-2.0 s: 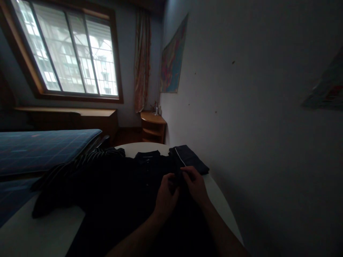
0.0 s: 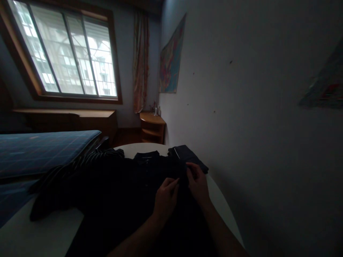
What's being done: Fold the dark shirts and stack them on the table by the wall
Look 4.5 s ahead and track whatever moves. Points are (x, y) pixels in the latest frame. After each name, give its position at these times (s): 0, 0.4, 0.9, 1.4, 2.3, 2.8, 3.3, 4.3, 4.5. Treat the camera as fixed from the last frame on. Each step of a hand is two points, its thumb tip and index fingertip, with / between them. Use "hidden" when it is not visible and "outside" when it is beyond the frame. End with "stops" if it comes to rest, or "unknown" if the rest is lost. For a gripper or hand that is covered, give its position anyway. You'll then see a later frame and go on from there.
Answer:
left hand: (178, 185)/(184, 181) (187, 199)/(192, 186) (189, 204)/(190, 190) (182, 193)/(182, 182) (169, 176)/(166, 169) (174, 162)/(176, 158) (172, 168)/(174, 152) (179, 202)/(178, 186) (175, 199)/(175, 187)
right hand: (188, 168)/(187, 164) (193, 166)/(197, 160) (200, 155)/(200, 152) (198, 156)/(198, 152) (192, 179)/(190, 178) (185, 187)/(185, 184) (189, 179)/(191, 183) (189, 182)/(189, 183) (189, 186)/(190, 183)

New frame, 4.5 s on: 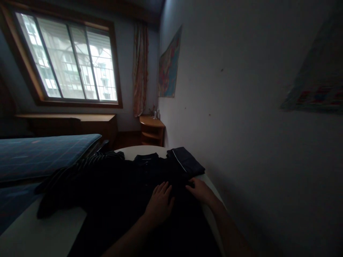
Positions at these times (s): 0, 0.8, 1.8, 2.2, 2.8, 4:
dark navy polo shirt: (144, 213) (136, 216) (131, 218) (134, 214) (135, 205) (136, 203)
left hand: (173, 197)/(173, 186) (163, 184)/(167, 181) (151, 190)/(158, 186) (153, 192)/(157, 186) (153, 192)/(158, 186) (149, 190)/(152, 181)
right hand: (187, 186)/(188, 183) (170, 201)/(166, 193) outside/(155, 238) (167, 174)/(167, 175) (165, 158)/(163, 159) (157, 157)/(158, 156)

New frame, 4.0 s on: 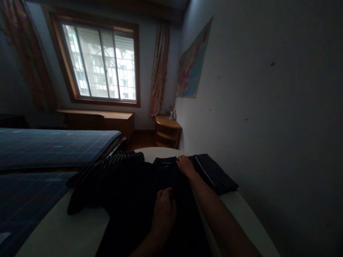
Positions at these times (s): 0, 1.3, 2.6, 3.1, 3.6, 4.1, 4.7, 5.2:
dark navy polo shirt: (155, 213) (161, 213) (172, 243) (172, 251) (171, 249) (171, 253) (167, 240) (167, 237)
left hand: (170, 201)/(173, 190) (159, 203)/(155, 188) (170, 207)/(174, 195) (189, 214)/(187, 205) (189, 228)/(188, 210) outside/(198, 240) outside outside
right hand: (177, 163)/(177, 162) (171, 169)/(175, 163) outside outside outside outside outside/(194, 234) outside

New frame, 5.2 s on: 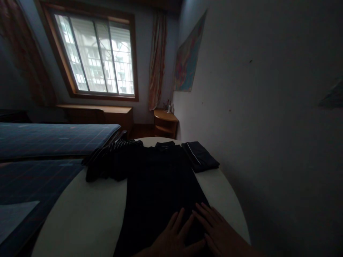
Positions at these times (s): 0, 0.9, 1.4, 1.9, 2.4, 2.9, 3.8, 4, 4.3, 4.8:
dark navy polo shirt: (162, 196) (162, 191) (163, 189) (162, 188) (163, 188) (162, 188) (163, 187) stops
left hand: outside/(205, 239) (127, 169)/(124, 161) (120, 166)/(114, 158) (127, 166)/(126, 153) (126, 167)/(128, 153) (137, 178)/(149, 166) (134, 173)/(134, 169) (134, 174)/(135, 170) (133, 172)/(135, 173) (132, 172)/(135, 174)
right hand: (203, 233)/(191, 213) (158, 172)/(160, 164) (159, 173)/(160, 166) (143, 206)/(137, 188) (135, 247)/(118, 246) (154, 157)/(156, 154) (146, 156)/(149, 154) (143, 152)/(146, 150) (145, 147)/(143, 146) (144, 154)/(142, 153)

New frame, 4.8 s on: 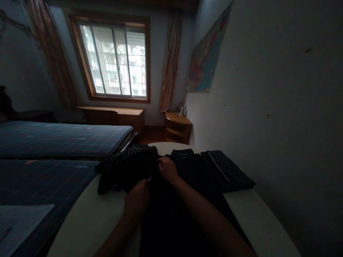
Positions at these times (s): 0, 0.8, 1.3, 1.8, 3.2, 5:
dark navy polo shirt: (182, 206) (184, 210) (188, 211) (192, 212) (190, 212) (188, 206)
left hand: (146, 186)/(149, 187) (152, 189)/(152, 183) (161, 198)/(165, 198) (165, 214)/(172, 208) (170, 203)/(159, 181) (150, 191)/(156, 189)
right hand: (159, 163)/(157, 161) (158, 172)/(159, 170) (162, 171)/(163, 164) (173, 173)/(173, 168) (163, 173)/(160, 167) (160, 158)/(161, 155)

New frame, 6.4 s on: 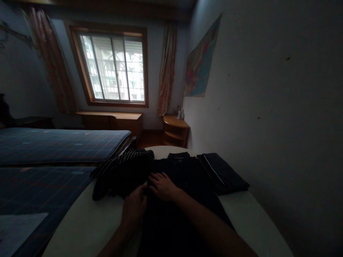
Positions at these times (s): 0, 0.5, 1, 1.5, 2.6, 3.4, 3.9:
dark navy polo shirt: (182, 208) (184, 209) (187, 211) (191, 215) (192, 221) (182, 209) (180, 222)
left hand: (142, 195)/(148, 187) (149, 194)/(152, 191) (159, 195)/(161, 195) (181, 208)/(188, 201) (181, 241)/(178, 212) (160, 229)/(162, 201) outside/(151, 248)
right hand: (149, 187)/(147, 178) (146, 174)/(153, 173) (160, 170)/(159, 169) (174, 171)/(172, 163) (179, 198)/(177, 185) (173, 176)/(172, 171) (181, 209)/(176, 194)

